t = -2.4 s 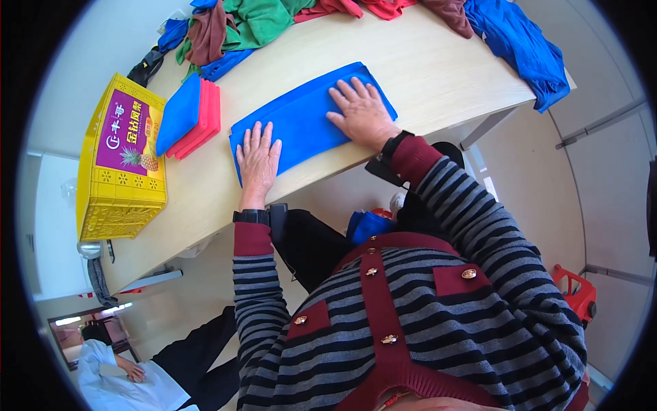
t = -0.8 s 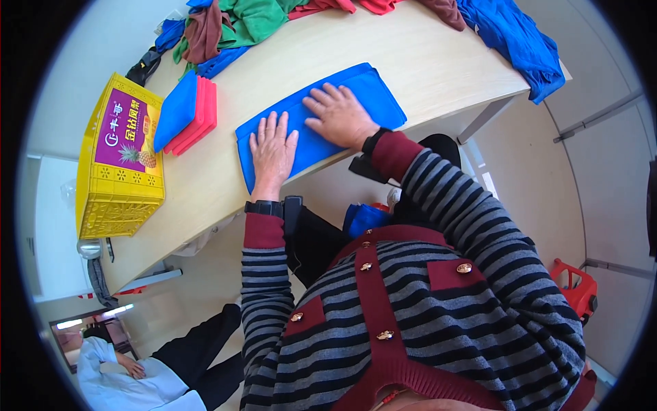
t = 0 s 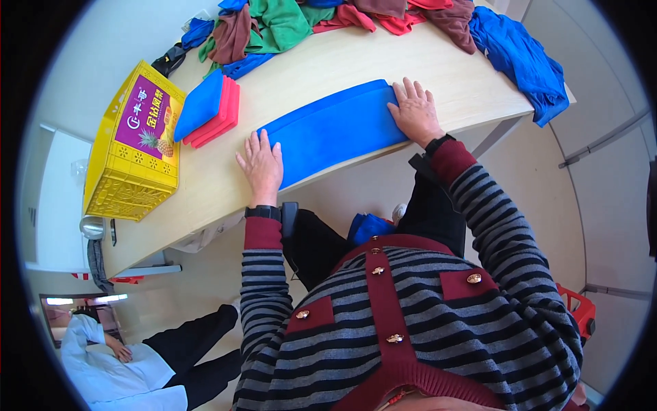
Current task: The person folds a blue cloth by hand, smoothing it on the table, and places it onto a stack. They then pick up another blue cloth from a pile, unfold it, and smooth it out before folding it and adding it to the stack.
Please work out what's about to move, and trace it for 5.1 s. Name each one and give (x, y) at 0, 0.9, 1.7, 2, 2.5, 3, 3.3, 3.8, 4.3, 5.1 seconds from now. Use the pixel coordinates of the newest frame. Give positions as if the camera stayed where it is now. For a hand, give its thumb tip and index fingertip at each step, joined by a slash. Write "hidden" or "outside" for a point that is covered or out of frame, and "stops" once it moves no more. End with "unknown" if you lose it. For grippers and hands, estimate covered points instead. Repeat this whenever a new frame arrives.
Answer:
blue cloth: (331, 129) (325, 133) (340, 126) (326, 136) (323, 135) (317, 127) (346, 120) (354, 122) (352, 116) (348, 116)
left hand: (278, 144)/(262, 129) (283, 147)/(267, 133) (296, 143)/(282, 125) (274, 153)/(257, 150) (272, 148)/(272, 146) (272, 110)/(275, 110) (334, 93)/(329, 98) (365, 98)/(355, 103) (326, 133)/(318, 120) (335, 147)/(322, 123)
right hand: (386, 104)/(393, 82) (363, 117)/(365, 94) (307, 134)/(304, 114) (343, 112)/(344, 92) (327, 136)/(328, 113) (310, 153)/(308, 131) (328, 181)/(323, 159) (338, 185)/(329, 170) (340, 184)/(333, 162) (322, 129)/(328, 105)

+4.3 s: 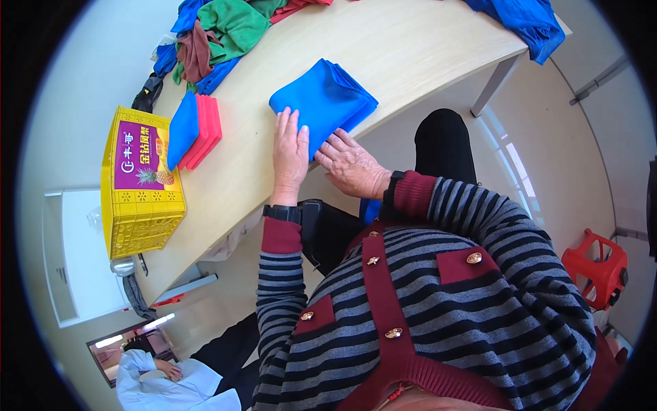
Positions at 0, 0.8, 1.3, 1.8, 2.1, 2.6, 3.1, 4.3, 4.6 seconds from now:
blue cloth: (323, 101) (320, 100) (314, 112) (314, 111) (310, 105) (311, 109) (320, 95) (306, 115) (302, 118)
left hand: (301, 125)/(291, 114) (315, 136)/(297, 115) (305, 114)/(290, 94) (304, 110)/(283, 93) unknown
right hand: (329, 172)/(316, 152) (297, 122)/(298, 96) (316, 100)/(318, 76) (315, 100)/(317, 76) (316, 98)/(317, 75) (328, 95)/(324, 70) (295, 142)/(290, 115) (315, 107)/(322, 96) (311, 114)/(310, 92)

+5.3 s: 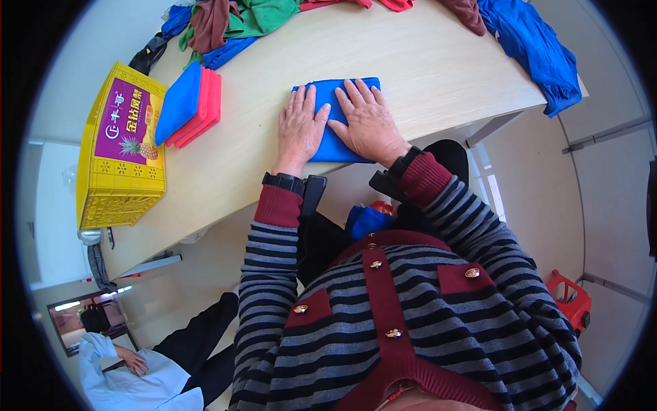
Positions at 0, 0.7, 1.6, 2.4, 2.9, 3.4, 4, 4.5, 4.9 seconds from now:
blue cloth: (333, 117) (334, 118) (329, 113) (329, 103) (314, 115) (319, 110) stops
left hand: (328, 106)/(310, 87) (304, 121)/(285, 104) (346, 143)/(341, 114) (315, 131)/(301, 108) (314, 133)/(298, 110) (333, 143)/(316, 116) (328, 160)/(309, 134) (329, 170)/(318, 143) (326, 169)/(317, 142)
right hand: (332, 121)/(341, 88) (363, 107)/(374, 79) (348, 98)/(352, 75) (296, 133)/(295, 106) (321, 104)/(322, 79) (332, 98)/(334, 74) (334, 102)/(334, 75) (316, 119)/(311, 93) (351, 91)/(354, 70)

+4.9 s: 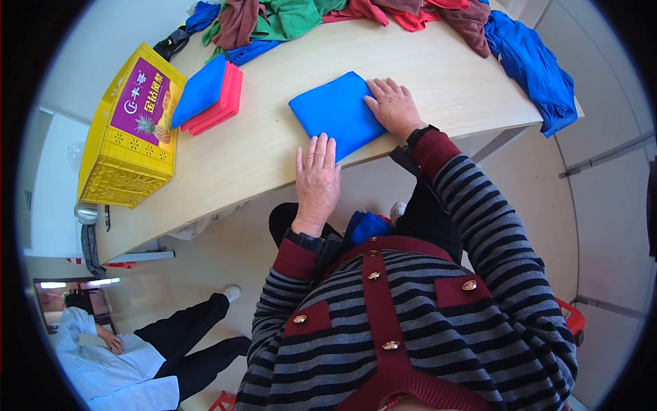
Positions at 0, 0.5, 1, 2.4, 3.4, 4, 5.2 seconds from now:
blue cloth: (337, 113) (334, 115) (332, 122) (312, 163) (189, 87) (195, 80) (197, 86)
left hand: (337, 166)/(332, 139) (335, 167)/(334, 142) (362, 168)/(364, 148) (317, 187)/(320, 175) (178, 94)/(181, 93) (181, 92)/(186, 92) (295, 147)/(291, 155)
right hand: (367, 98)/(370, 80) (363, 115)/(367, 98) (340, 119)/(343, 96) (324, 150)/(331, 120) (370, 132)/(375, 108) (374, 132)/(377, 109) (392, 42)/(396, 44)

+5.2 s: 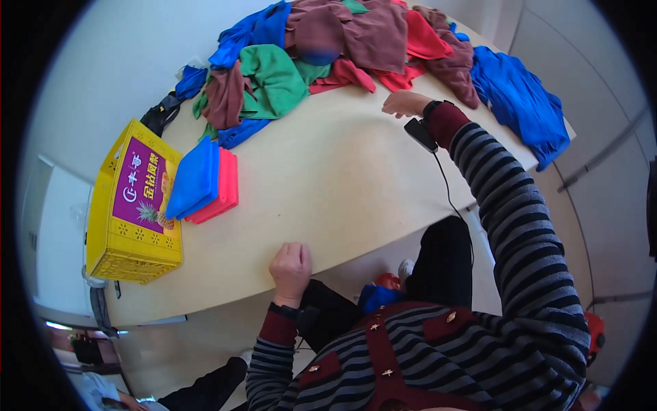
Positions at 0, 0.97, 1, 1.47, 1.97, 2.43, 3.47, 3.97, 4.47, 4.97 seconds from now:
brown cloth: (224, 97) (224, 97) (224, 97) (306, 69) (452, 108) (446, 122) stops
blue cloth: (241, 133) (241, 133) (241, 133) (241, 133) (241, 133) (243, 130) (346, 192) (330, 216) (328, 220) (318, 206)
left hand: (301, 243)/(298, 252) (310, 250)/(304, 256) (311, 249)/(305, 255) (308, 248)/(303, 253) (299, 215)/(295, 217) (254, 134)/(241, 124) (315, 222)/(305, 214) (311, 246)/(301, 240) (286, 266)/(281, 259) (209, 213)/(208, 208)
right hand: (380, 112)/(385, 112) (232, 122)/(234, 122) (234, 118)/(235, 119) (344, 6)/(329, 7) (436, 113)/(430, 102) (427, 196)/(428, 171) (433, 157)/(438, 146) (361, 230)/(351, 214) (386, 224)/(382, 218) (418, 142)/(412, 136)

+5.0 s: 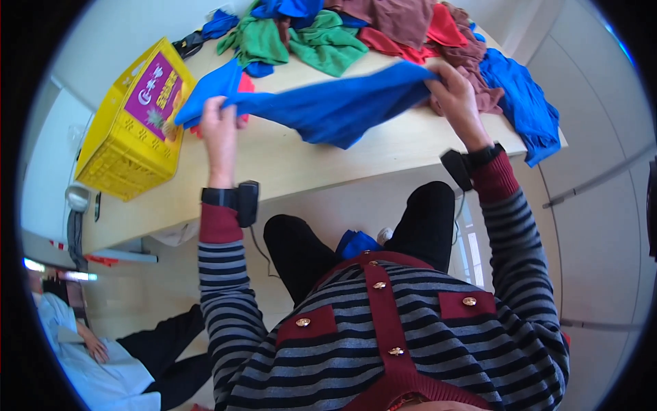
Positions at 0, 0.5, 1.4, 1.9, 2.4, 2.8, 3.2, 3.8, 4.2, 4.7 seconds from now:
brown cloth: (476, 92) (458, 89) (456, 72) (448, 94) (448, 94) (458, 85) (471, 96) stops
blue cloth: (334, 107) (330, 140) (316, 151) (320, 144) (326, 147) (320, 146) (317, 147) (335, 82) (350, 137) (365, 134)
left hand: (229, 104)/(230, 101) (253, 134)/(256, 137) (265, 161)/(269, 161) (252, 153)/(260, 153) (237, 165)/(247, 166) (244, 157)/(246, 158) (254, 139)/(254, 143) (253, 107)/(262, 113) (292, 187)/(291, 204) (297, 112)/(287, 115)
right hand: (426, 81)/(421, 77) (428, 105)/(431, 87) (477, 72)/(474, 67) (362, 121)/(354, 112) (393, 110)/(391, 102) (434, 102)/(434, 94) (364, 117)/(358, 114) (446, 79)/(441, 70) (440, 158)/(434, 148) (442, 165)/(439, 153)

